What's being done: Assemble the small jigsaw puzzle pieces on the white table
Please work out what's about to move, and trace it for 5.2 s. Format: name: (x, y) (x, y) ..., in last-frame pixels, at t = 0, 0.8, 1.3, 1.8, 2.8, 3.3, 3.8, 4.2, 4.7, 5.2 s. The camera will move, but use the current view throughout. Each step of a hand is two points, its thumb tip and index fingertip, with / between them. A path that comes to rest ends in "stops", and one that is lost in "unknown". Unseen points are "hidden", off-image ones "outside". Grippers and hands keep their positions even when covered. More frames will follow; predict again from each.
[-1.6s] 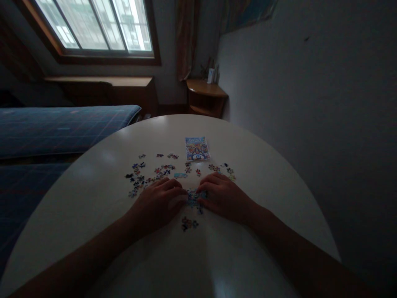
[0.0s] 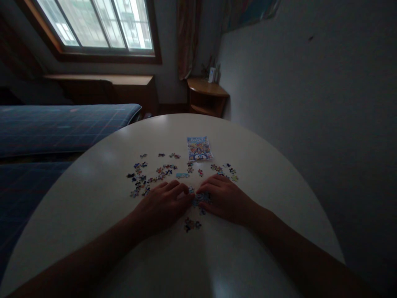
small blue puzzle piece: (192, 191) (192, 192) (193, 194) (199, 184) (209, 177) stops
left hand: (188, 201)/(192, 198) (187, 199)/(192, 197) (192, 212)/(191, 209) (188, 204)/(189, 203) (150, 169)/(154, 165) (159, 190)/(161, 190) (161, 192)/(161, 195) (163, 191)/(165, 195) (161, 191)/(163, 194) (145, 182)/(146, 176)
right hand: (200, 204)/(197, 195) (200, 204)/(197, 197) (198, 198)/(195, 196) (203, 183)/(203, 184) (214, 177)/(211, 177) (239, 170)/(237, 170) (236, 178)/(235, 174) (229, 166)/(226, 164) (227, 166)/(226, 166) (225, 168)/(225, 167)

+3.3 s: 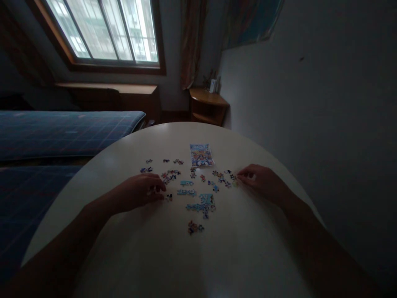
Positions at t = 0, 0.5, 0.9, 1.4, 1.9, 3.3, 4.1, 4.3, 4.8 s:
left hand: (164, 194)/(165, 194) (165, 196)/(165, 200) (167, 195)/(169, 199) (166, 196)/(167, 198) (151, 186)/(151, 180) (144, 186)/(141, 182) (143, 182)/(144, 179) (145, 181)/(146, 179) (167, 184)/(171, 179)
right hand: (239, 177)/(238, 177) (236, 184)/(235, 181) (230, 172)/(227, 171) (228, 173)/(227, 173) (226, 174)/(226, 174) (227, 177)/(227, 167) stops

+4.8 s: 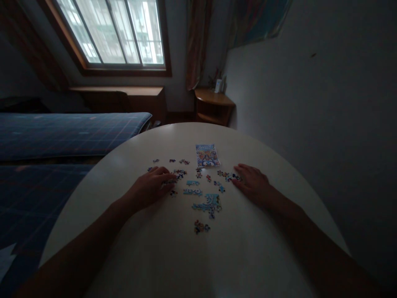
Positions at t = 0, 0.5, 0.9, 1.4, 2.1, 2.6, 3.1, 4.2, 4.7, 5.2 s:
left hand: (174, 183)/(177, 179) (174, 176)/(173, 178) (181, 192)/(182, 193) (178, 191)/(181, 190) (187, 197)/(194, 195) (190, 199)/(195, 198) (193, 199)/(195, 199) (193, 196)/(195, 195) stops
right hand: (233, 179)/(233, 169) (233, 179)/(234, 169) (233, 179)/(234, 169) (232, 178)/(228, 173) (211, 211)/(204, 193) (211, 211)/(204, 195) (210, 212)/(204, 196) (217, 195)/(211, 187) (215, 199)/(210, 190) (221, 192)/(214, 184)

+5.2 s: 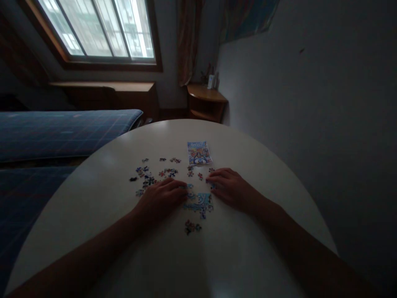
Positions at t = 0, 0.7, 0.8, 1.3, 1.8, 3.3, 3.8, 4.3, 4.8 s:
blue and teal puzzle piece: (213, 188) (213, 188) (213, 188) (213, 188) (213, 188) (215, 187) (215, 188) (196, 189) (193, 192)
left hand: (186, 196)/(187, 194) (186, 197)/(187, 196) (185, 197)/(187, 196) (185, 195)/(185, 193) (181, 191)/(184, 190) (185, 204)/(193, 200) (186, 204)/(193, 200) (191, 196)/(193, 195) (188, 191)/(189, 197)
right hand: (213, 190)/(206, 182) (210, 199)/(204, 189) (209, 200)/(204, 190) (209, 199)/(204, 187) (217, 188)/(208, 178) (215, 190)/(215, 185) (216, 191)/(213, 186) (197, 189)/(201, 190) (193, 197)/(198, 197)

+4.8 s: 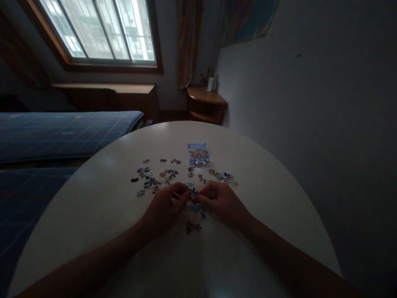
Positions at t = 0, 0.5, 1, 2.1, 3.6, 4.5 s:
blue and teal puzzle piece: (194, 193) (195, 195) (194, 196) (200, 197) (213, 186) hidden
left hand: (189, 192)/(190, 198) (190, 195)/(192, 196) (188, 196)/(191, 198) (188, 195)/(190, 197) (181, 194)/(185, 190) (178, 196)/(183, 193)
right hand: (194, 197)/(198, 198) (196, 203)/(194, 194) (204, 201)/(199, 191) (204, 203)/(199, 199) (214, 184)/(210, 184) (199, 207)/(194, 194)

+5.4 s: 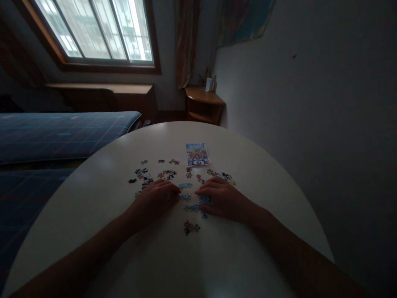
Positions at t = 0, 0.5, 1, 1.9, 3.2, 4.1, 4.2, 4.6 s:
left hand: (177, 196)/(180, 195) (161, 181)/(161, 177) (160, 180)/(160, 170) (146, 169)/(146, 164) (149, 171)/(152, 171) (152, 171)/(153, 170) (153, 172)/(154, 172) (154, 172)/(153, 173)
right hand: (200, 208)/(195, 195) (216, 183)/(211, 176) (221, 179)/(215, 175) (229, 173)/(225, 171) (224, 174)/(223, 174) stops

